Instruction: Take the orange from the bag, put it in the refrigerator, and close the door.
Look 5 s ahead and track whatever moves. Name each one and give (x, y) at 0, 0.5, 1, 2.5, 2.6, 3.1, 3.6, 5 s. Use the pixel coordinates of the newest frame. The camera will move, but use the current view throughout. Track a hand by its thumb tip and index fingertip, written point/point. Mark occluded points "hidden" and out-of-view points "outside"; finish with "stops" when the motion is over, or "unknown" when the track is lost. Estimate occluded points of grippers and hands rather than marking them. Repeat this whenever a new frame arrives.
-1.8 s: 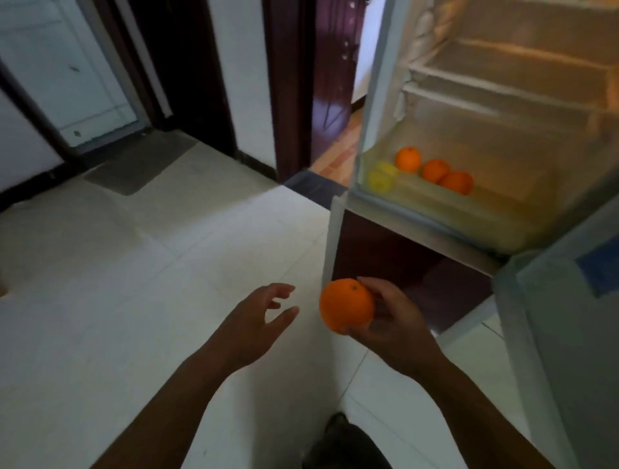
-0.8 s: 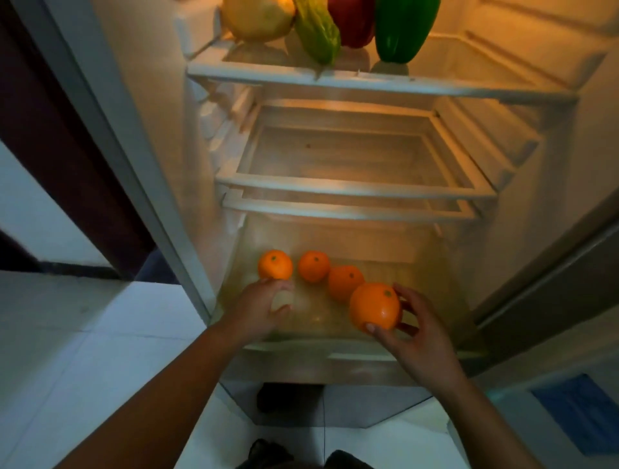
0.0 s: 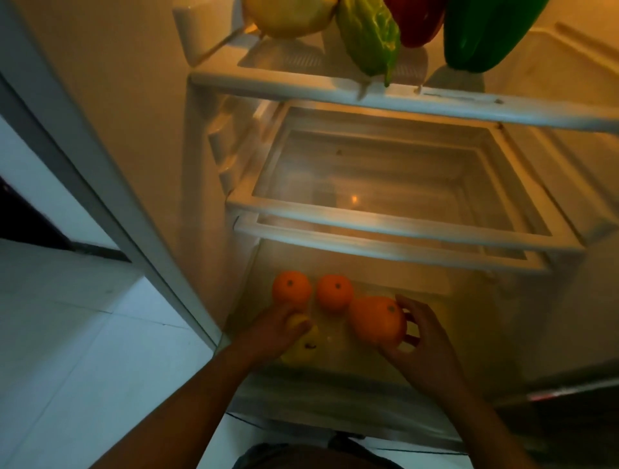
orange: (380, 322) (382, 326) (340, 330) (338, 262) stops
yellow-green apple: (300, 340) (300, 339) (292, 326) (294, 328) (293, 327) (302, 258) stops
translucent crisper drawer: (372, 348) (372, 348) (372, 348) (372, 348) (372, 348) (372, 348) (369, 341) (365, 278)
left hand: (311, 320)/(309, 309) (309, 316)/(308, 328) (303, 335)/(295, 328) (303, 344)/(296, 322) (302, 340)/(294, 319) (325, 365)/(331, 331) (311, 436)/(318, 397) (300, 366)/(315, 296)
right hand: (373, 343)/(394, 295) (374, 347)/(391, 301) (334, 347)/(341, 300) (368, 324)/(378, 296) (363, 323)/(376, 295) (377, 359)/(394, 321) (381, 468)/(382, 422) (373, 363)/(390, 310)

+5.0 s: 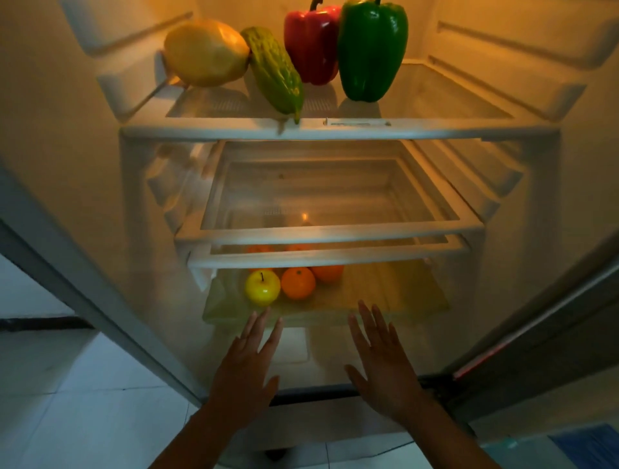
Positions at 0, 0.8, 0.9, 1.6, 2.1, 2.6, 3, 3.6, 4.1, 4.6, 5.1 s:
translucent crisper drawer: (324, 288) (320, 284) (319, 283) (315, 298) stops
maroon refrigerator door: (571, 440) (571, 440) (571, 440) (571, 440) (571, 440) (571, 440) (571, 440) (571, 440) outside outside (543, 380)
left hand: (279, 387)/(280, 315) (266, 368)/(269, 305) (266, 368)/(269, 303) (279, 367)/(272, 318) outside outside unknown
right hand: (345, 365)/(351, 311) (337, 344)/(359, 299) (336, 341)/(358, 297) (352, 370)/(357, 328) outside outside unknown

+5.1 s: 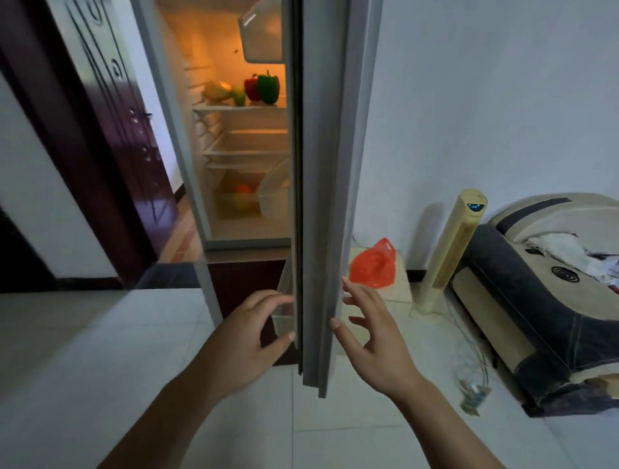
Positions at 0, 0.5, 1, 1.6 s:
maroon refrigerator door: (324, 184) (276, 157) (261, 129) (268, 119)
left hand: (297, 332)/(303, 294) (203, 262)/(178, 206) (171, 209)/(138, 168) (180, 172)/(162, 130)
right hand: (331, 320)/(339, 275) (227, 251)/(231, 222) (199, 188)/(199, 166) (208, 165)/(211, 144)

